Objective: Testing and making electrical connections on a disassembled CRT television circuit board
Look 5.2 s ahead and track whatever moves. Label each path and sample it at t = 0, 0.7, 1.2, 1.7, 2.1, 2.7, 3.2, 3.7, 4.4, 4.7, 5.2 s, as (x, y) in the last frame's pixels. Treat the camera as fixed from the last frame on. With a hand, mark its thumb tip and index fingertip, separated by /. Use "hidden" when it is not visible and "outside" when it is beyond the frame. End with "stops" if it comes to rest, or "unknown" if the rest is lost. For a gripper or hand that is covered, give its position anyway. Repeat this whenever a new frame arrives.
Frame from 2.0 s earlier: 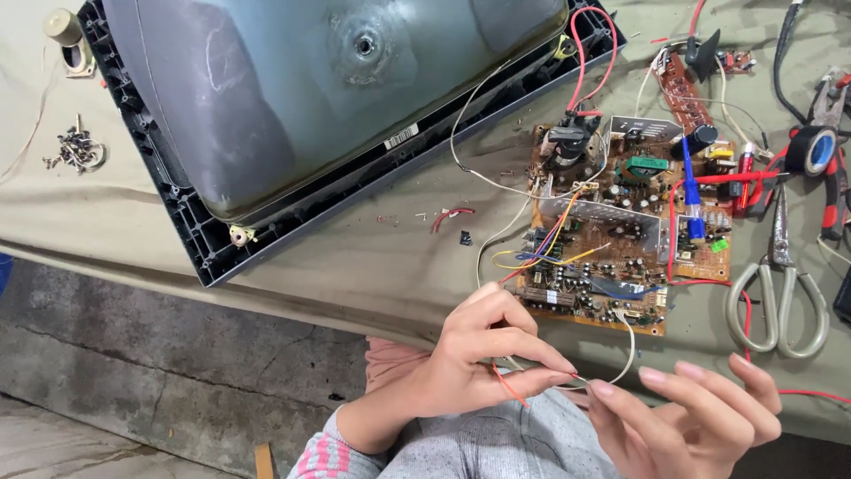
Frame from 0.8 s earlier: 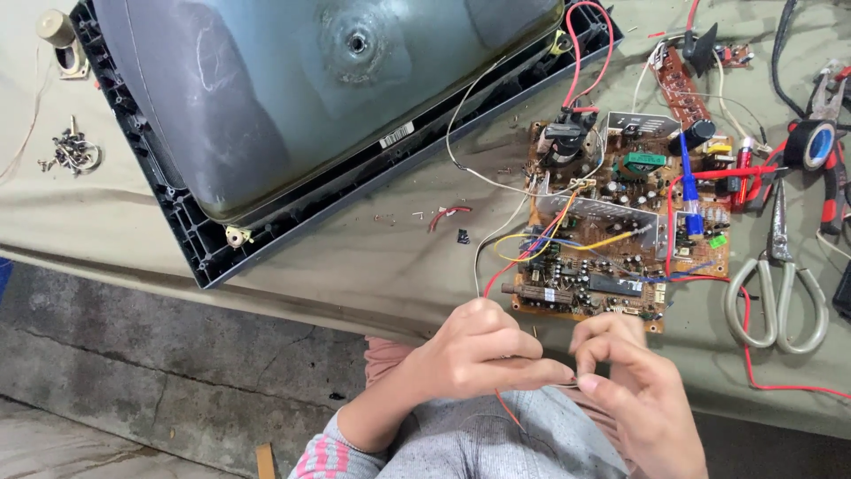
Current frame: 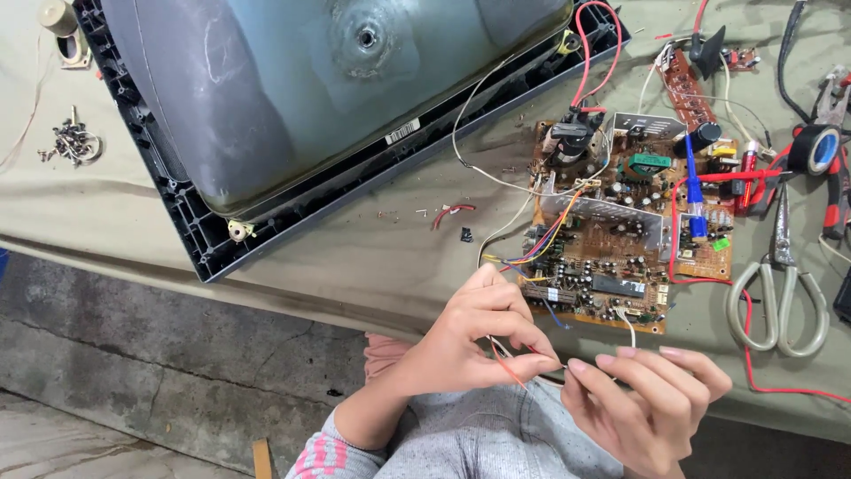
bunch of thin wires (white cable with red and orange leads): (548, 371) (567, 352) (547, 354) (545, 362) (543, 370) (554, 357) (532, 361) (538, 362) (539, 363) (529, 353) (536, 356)
left hand: (552, 366)/(547, 360) (554, 341)/(570, 336) (552, 350)/(551, 342) (546, 360)/(546, 355) (541, 369)/(546, 363) (545, 352)/(550, 342) (537, 353)/(538, 348) (537, 356)/(539, 352) (537, 351)/(554, 344) (536, 340)/(539, 333) (542, 350)/(545, 341)
right hand: (575, 357)/(578, 367) (583, 359)/(581, 359) (593, 352)/(598, 371) (572, 374)/(577, 377) (570, 368)/(576, 370) (580, 356)/(564, 352) (588, 368)/(599, 348) (559, 359)/(565, 352) (580, 360)/(573, 372) (577, 362)/(593, 347) (567, 348)/(574, 351)

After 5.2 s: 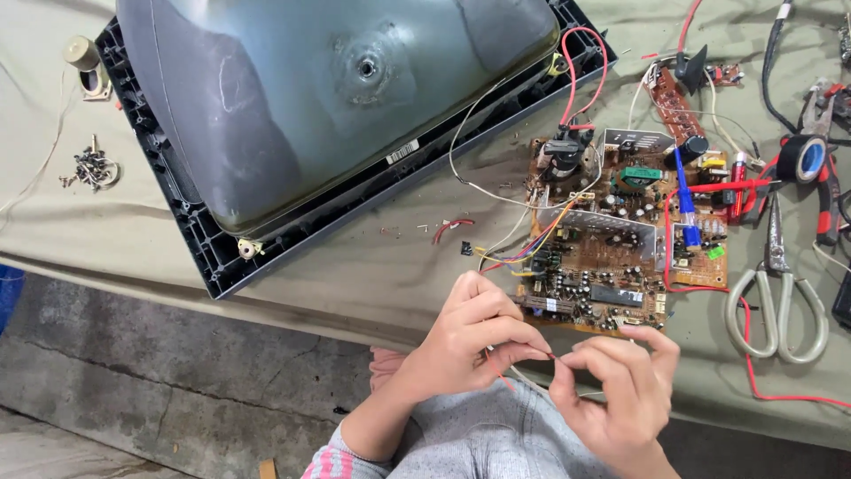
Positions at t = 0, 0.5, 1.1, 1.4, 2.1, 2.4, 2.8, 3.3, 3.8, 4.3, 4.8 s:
bunch of thin wires (white cable with red and orange leads): (535, 362) (524, 357) (519, 363) (526, 361) (518, 364) (525, 364) (526, 364) (520, 363) (527, 364) (519, 367) (532, 367)
left hand: (540, 356)/(542, 347) (516, 330)/(530, 336) (525, 350)/(522, 352) (528, 348)/(530, 344) (525, 348)/(524, 345) (531, 353)/(529, 351) (525, 340)/(540, 344) (531, 350)/(530, 343) (534, 351)/(535, 345) (531, 340)/(534, 341) (538, 352)/(542, 350)
right hand: (565, 355)/(571, 358) (576, 373)/(559, 379) (561, 353)/(557, 365) (555, 362)/(564, 357) (564, 375)/(581, 361) (548, 362)/(558, 356) (563, 357)/(551, 369) (548, 370)/(568, 347) (562, 361)/(558, 355) (581, 376)/(588, 353) (560, 369)/(563, 360)

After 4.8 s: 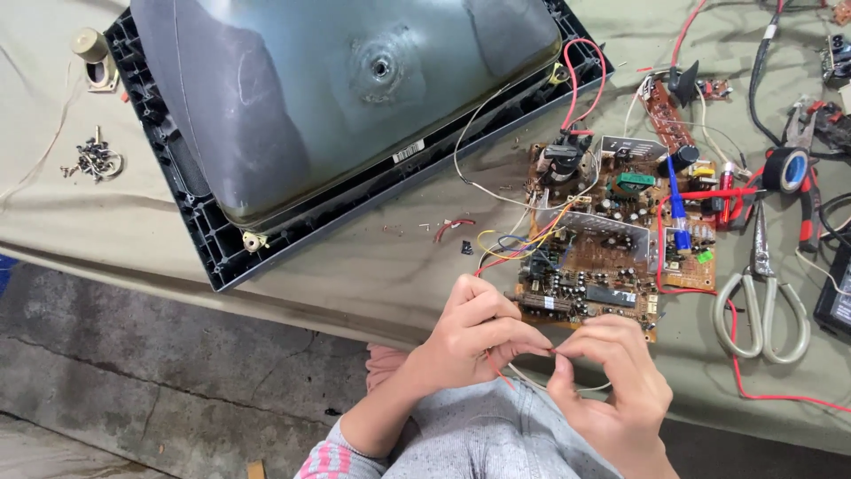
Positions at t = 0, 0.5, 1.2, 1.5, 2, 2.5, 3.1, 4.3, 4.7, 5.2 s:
left hand: (540, 346)/(545, 342) (536, 340)/(538, 335) (543, 366)/(542, 355) (541, 367)/(541, 361) (534, 363)/(536, 358) (537, 364)/(536, 355) (531, 358)/(531, 352) (530, 351)/(530, 348) (525, 362)/(525, 356) (528, 349)/(529, 346)
right hand: (560, 363)/(565, 353) (574, 370)/(585, 350) (555, 366)/(577, 356) (554, 368)/(571, 356) (552, 363)/(579, 371) (555, 362)/(571, 369) (558, 351)/(553, 352) (566, 371)/(570, 351) (541, 357)/(547, 359) (581, 364)/(585, 374)

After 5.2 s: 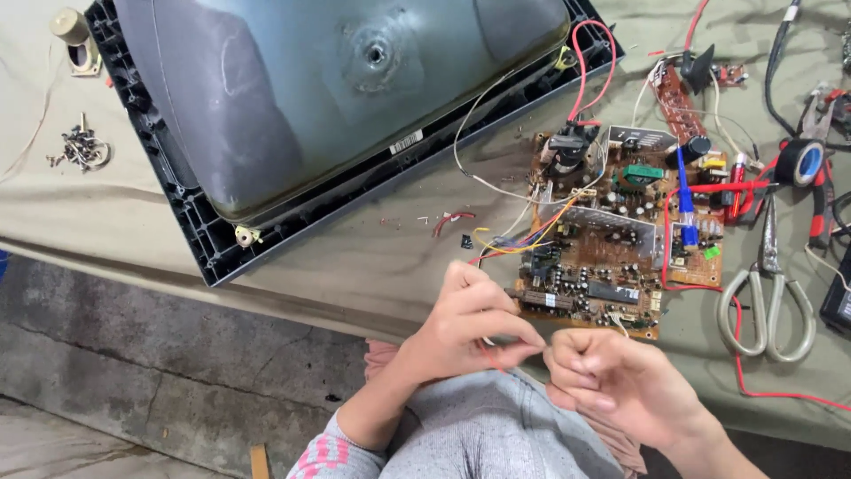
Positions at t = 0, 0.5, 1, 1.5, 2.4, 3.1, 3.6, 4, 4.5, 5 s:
bunch of thin wires (white cable with red and orange leads): (535, 355) (538, 354) (536, 357) (534, 357) (540, 362) (540, 362) (546, 355) (538, 361) (539, 360) (526, 378)
left hand: (534, 342)/(535, 340) (543, 355)/(545, 336) (543, 350)/(541, 337) (542, 351)/(548, 338) (541, 358)/(551, 348) (537, 348)/(550, 342) (535, 346)/(550, 338) (543, 348)/(550, 338) (532, 350)/(548, 343) (525, 360)/(534, 370)
right hand: (589, 358)/(593, 369) (550, 357)/(564, 341) (569, 357)/(559, 352) (565, 352)/(593, 344) (568, 355)/(573, 352) (570, 373)/(569, 354) (578, 356)/(564, 354) (560, 368)/(587, 354) (555, 363)/(565, 354) (547, 400)/(548, 410)

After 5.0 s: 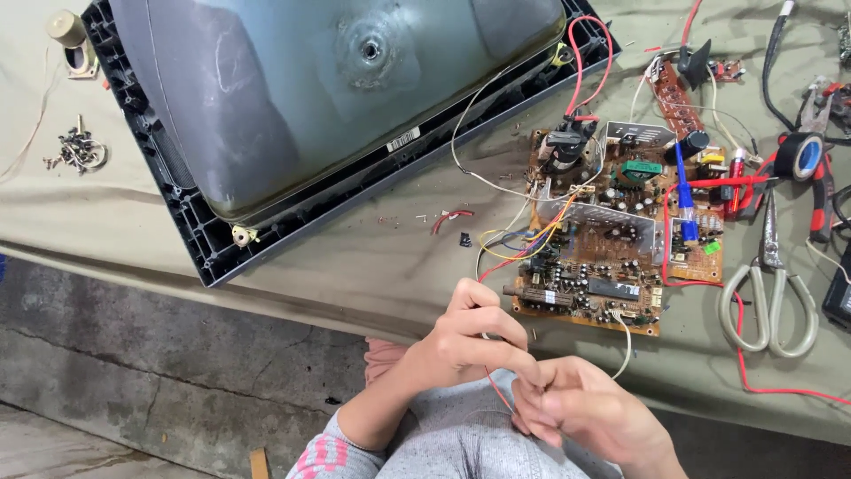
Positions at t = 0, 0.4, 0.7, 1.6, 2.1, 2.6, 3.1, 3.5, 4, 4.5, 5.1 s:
bunch of thin wires (white cable with red and orange leads): (524, 381) (521, 361) (528, 359) (528, 354) (533, 359) (535, 360) (516, 359) (518, 363) (537, 367) stops
left hand: (522, 362)/(531, 372) (533, 344)/(531, 342) (541, 348)/(534, 341) (538, 333)/(536, 331) (540, 343)/(538, 341) (546, 345)/(541, 343) (530, 325)/(524, 325) (537, 327)/(536, 325) (527, 371)/(529, 353) (526, 358)/(519, 356) (523, 360)/(519, 355)
right hand: (545, 403)/(545, 413) (566, 359)/(570, 358) (555, 345)/(558, 351) (592, 351)/(580, 348) (558, 350)/(573, 348) (561, 365)/(570, 364) (539, 387)/(545, 364) (526, 378)/(540, 366) (552, 368)/(562, 371) (555, 364)/(564, 374) (556, 362)/(554, 371)

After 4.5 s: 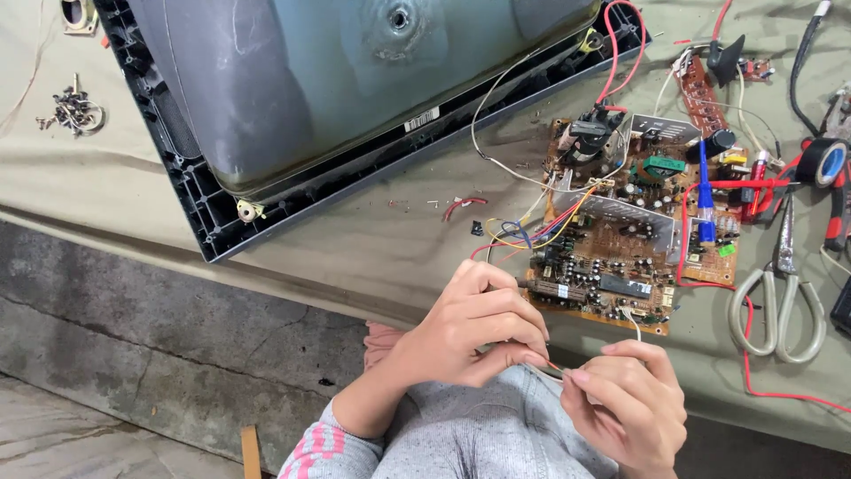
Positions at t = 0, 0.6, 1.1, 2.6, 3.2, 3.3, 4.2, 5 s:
left hand: (544, 358)/(537, 355) (539, 359)/(536, 355) (533, 331)/(548, 341) (541, 365)/(537, 365) (545, 353)/(538, 353) (546, 348)/(544, 349) (541, 348)/(541, 351) (539, 364)/(535, 364)
right hand: (569, 364)/(578, 375) (569, 362)/(568, 371) (570, 364)/(569, 363) (566, 385)/(561, 392) (576, 356)/(571, 371) (572, 368)/(569, 368) (550, 399)/(554, 380) (573, 367)/(562, 384)

